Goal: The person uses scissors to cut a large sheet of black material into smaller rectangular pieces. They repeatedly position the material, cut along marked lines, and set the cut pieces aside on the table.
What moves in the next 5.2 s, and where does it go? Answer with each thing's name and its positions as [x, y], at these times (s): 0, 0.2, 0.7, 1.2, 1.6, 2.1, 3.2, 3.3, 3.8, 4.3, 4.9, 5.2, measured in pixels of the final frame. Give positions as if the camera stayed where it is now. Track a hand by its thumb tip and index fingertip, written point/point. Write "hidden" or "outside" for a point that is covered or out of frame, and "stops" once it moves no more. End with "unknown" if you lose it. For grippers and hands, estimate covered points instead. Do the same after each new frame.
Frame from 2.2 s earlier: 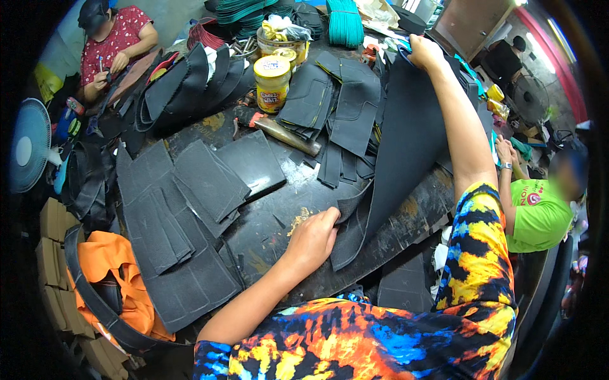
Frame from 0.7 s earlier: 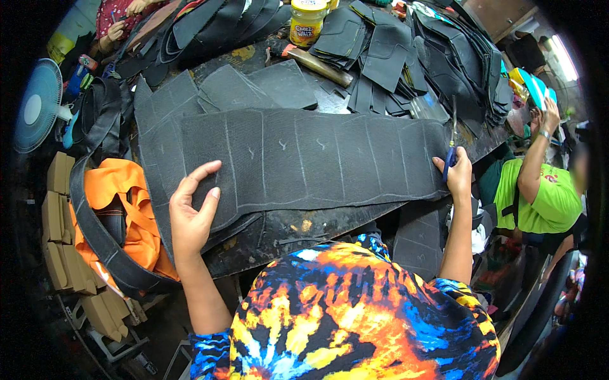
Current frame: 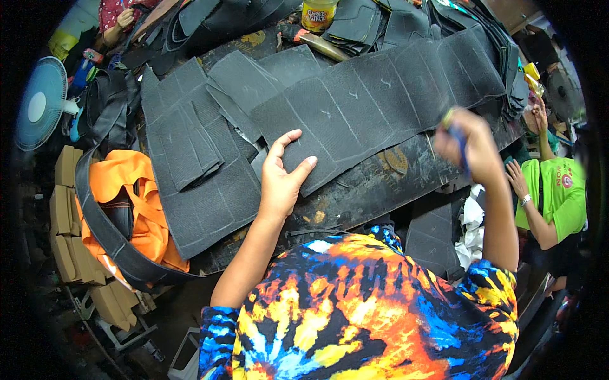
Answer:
blue-handled scissors: [455, 131] [383, 221] [369, 205] [361, 196] [358, 193] [344, 176] [369, 178] [370, 202] [362, 212] [398, 221] [392, 213] [386, 209]
long black sheet with marked lines: [381, 100] [380, 101] [383, 109] [383, 109] [380, 110] [382, 106] [397, 108] [397, 108] [397, 108] [397, 108] [402, 110] [404, 111]
black rectangular piece: hidden hidden hidden hidden hidden hidden [297, 208] [294, 213] [297, 221] [248, 89] stops
left hand: [314, 162]/[301, 135] [319, 164]/[302, 136] [323, 169]/[303, 138] [308, 164]/[289, 133] [310, 172]/[289, 139] [314, 179]/[294, 146] [311, 192]/[313, 145] [303, 200]/[313, 173] [312, 212]/[322, 191] [227, 75]/[209, 50] [346, 165]/[334, 132] [345, 171]/[333, 136]
right hand: [439, 148]/[448, 142] [385, 239]/[391, 242] [365, 228]/[370, 228] [357, 220]/[364, 223] [351, 217]/[362, 222] [331, 192]/[342, 202] [366, 211]/[367, 209] [371, 226]/[372, 227] [360, 237]/[371, 235] [408, 234]/[401, 246] [391, 233]/[389, 234] [383, 231]/[379, 229]

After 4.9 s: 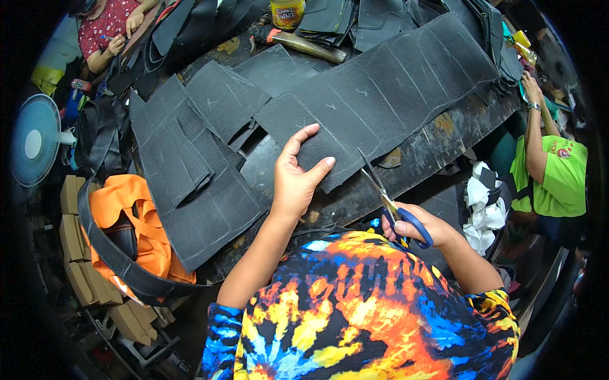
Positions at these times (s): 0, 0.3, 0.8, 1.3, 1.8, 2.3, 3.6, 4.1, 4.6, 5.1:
blue-handled scissors: [389, 205] [382, 202] [377, 197] [381, 189] [356, 177] [344, 167] [400, 208] [391, 211] [387, 206] [375, 194]
long black sheet with marked lines: [383, 97] [385, 97] [385, 101] [382, 101] [377, 101] [377, 105] [389, 106] [384, 109] [369, 111] [372, 116]
black rectangular piece: hidden hidden hidden hidden hidden [315, 173] [222, 99] stops
left hand: [335, 161]/[319, 129] [335, 168]/[318, 133] [338, 178]/[321, 145] [310, 154]/[290, 123] [318, 163]/[294, 131] [317, 170]/[296, 136] [342, 159]/[333, 131] [341, 162]/[329, 133] [331, 163]/[313, 130] [341, 177]/[317, 136]
right hand: [388, 226]/[388, 227] [380, 225]/[378, 222] [372, 222]/[380, 222] [380, 205]/[385, 219] [349, 202]/[355, 203] [335, 191]/[345, 193] [400, 229]/[398, 230] [382, 232]/[390, 235] [384, 230]/[386, 229] [367, 219]/[375, 221]

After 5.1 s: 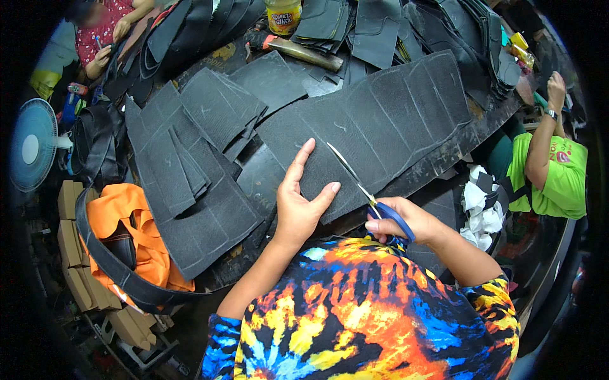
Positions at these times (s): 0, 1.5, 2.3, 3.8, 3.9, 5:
blue-handled scissors: [372, 201] [337, 162] [337, 152] [337, 218] [339, 219] [386, 212]
black rectangular piece: hidden hidden [281, 173] [275, 238] [275, 241] [214, 110]
left hand: [339, 186]/[314, 145] [332, 196]/[299, 149] [321, 206]/[275, 155] [279, 238]/[289, 211] [276, 237]/[288, 210] [300, 177]/[289, 139]
right hand: [364, 227]/[372, 228] [336, 181]/[338, 190] [327, 192]/[321, 181] [341, 247]/[356, 238] [341, 246]/[355, 238] [383, 235]/[391, 234]

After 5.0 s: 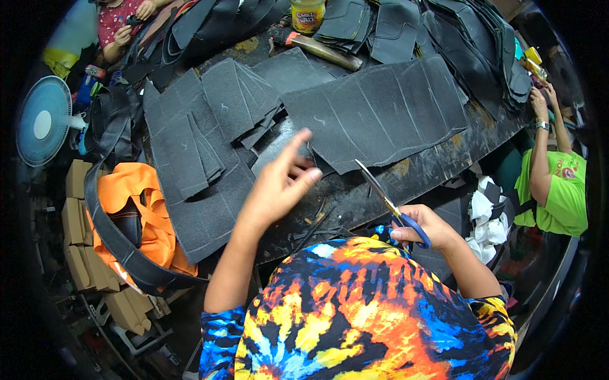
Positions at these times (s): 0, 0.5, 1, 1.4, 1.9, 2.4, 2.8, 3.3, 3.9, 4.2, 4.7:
blue-handled scissors: [395, 212] [400, 219] [388, 211] [384, 199] [384, 184] [370, 176] [358, 165] [359, 198] [350, 203] [353, 207] [389, 205]
long black sheet with marked lines: [381, 112] [382, 121] [383, 121] [381, 130] [384, 136] [382, 138] [388, 131] stops
black rectangular piece: hidden hidden hidden hidden hidden hidden [328, 171] [279, 205] [281, 224] [276, 231] [231, 98]
left hand: [314, 169]/[305, 132] [353, 161]/[342, 134] [354, 165]/[343, 137] [354, 174]/[342, 148] [338, 150]/[321, 115] [341, 165]/[322, 129] [329, 164]/[316, 136] [290, 200]/[294, 169] [296, 221]/[302, 194] [277, 222]/[286, 197] [205, 139]/[195, 123]
right hand: [391, 234]/[398, 235] [396, 240]/[396, 239] [380, 234]/[386, 234] [376, 226]/[383, 229] [376, 206]/[381, 214] [355, 198]/[361, 201] [347, 189]/[347, 191] [361, 232]/[363, 215] [350, 231]/[363, 224] [356, 232]/[374, 225] [391, 225]/[407, 217]

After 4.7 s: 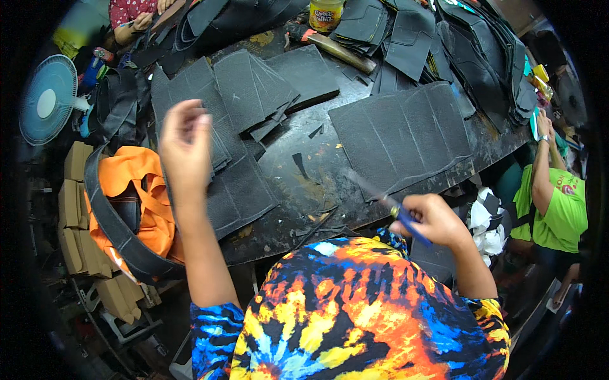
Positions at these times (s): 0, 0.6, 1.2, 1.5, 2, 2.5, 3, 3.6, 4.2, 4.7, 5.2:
blue-handled scissors: [393, 208] [430, 139] [408, 237] [404, 226] [397, 223] [392, 203] [375, 175] [389, 145] [380, 175] [365, 206] [362, 209]
long black sheet with marked lines: [402, 138] [399, 138] [380, 130] [381, 133] [376, 138] [379, 150] [382, 149] [386, 142] stops
black rectangular piece: hidden hidden hidden hidden hidden hidden hidden [316, 161] [305, 195] [300, 196] [300, 210]
left hand: [214, 128]/[205, 110] [327, 150]/[323, 136] [350, 150]/[342, 126] [356, 160]/[346, 133] [355, 168]/[345, 139] [358, 181]/[339, 134] [360, 189]/[338, 138] [345, 179]/[296, 132] [324, 199]/[322, 138] [312, 197]/[314, 160] [311, 212]/[320, 178]
right hand: [394, 227]/[409, 221] [416, 145]/[415, 151] [406, 256]/[411, 255] [400, 248]/[398, 242] [389, 237]/[395, 245] [384, 215]/[387, 228] [367, 195]/[370, 203] [369, 176]/[369, 166] [377, 206]/[376, 206] [360, 237]/[368, 224] [355, 235]/[371, 232]

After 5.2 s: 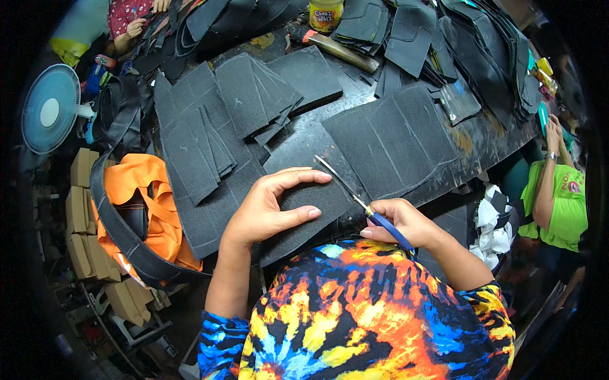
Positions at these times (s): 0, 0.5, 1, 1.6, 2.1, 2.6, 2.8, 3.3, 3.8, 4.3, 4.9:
blue-handled scissors: [368, 211] [423, 192] [432, 195] [430, 204] [412, 226] [408, 220] [404, 220] [399, 210] [392, 190] [380, 165] [371, 206]
long black sheet with marked lines: [392, 142] [392, 142] [392, 142] [392, 142] [387, 137] [381, 137] [380, 137] [381, 144] [377, 148] [389, 138] [406, 153]
black rectangular piece: [306, 214] [244, 94] stops
black rectangular piece: hidden hidden hidden hidden hidden hidden hidden hidden hidden [350, 165] [298, 207]
left hand: [317, 216]/[326, 182] [244, 82]/[223, 59] [337, 179]/[330, 155] [315, 141]/[307, 125] [356, 171]/[338, 136] [370, 171]/[362, 141] [370, 171]/[361, 141] [375, 177]/[346, 128] [359, 155]/[344, 116] [357, 157]/[343, 120] [315, 209]/[320, 184]
right hand: [362, 237]/[378, 234] [419, 205]/[418, 214] [430, 200]/[424, 219] [432, 217]/[423, 233] [405, 246]/[412, 245] [401, 240]/[401, 240] [393, 241]/[398, 242] [388, 232]/[397, 236] [382, 210]/[385, 217] [369, 184]/[362, 184] [372, 239]/[376, 223]

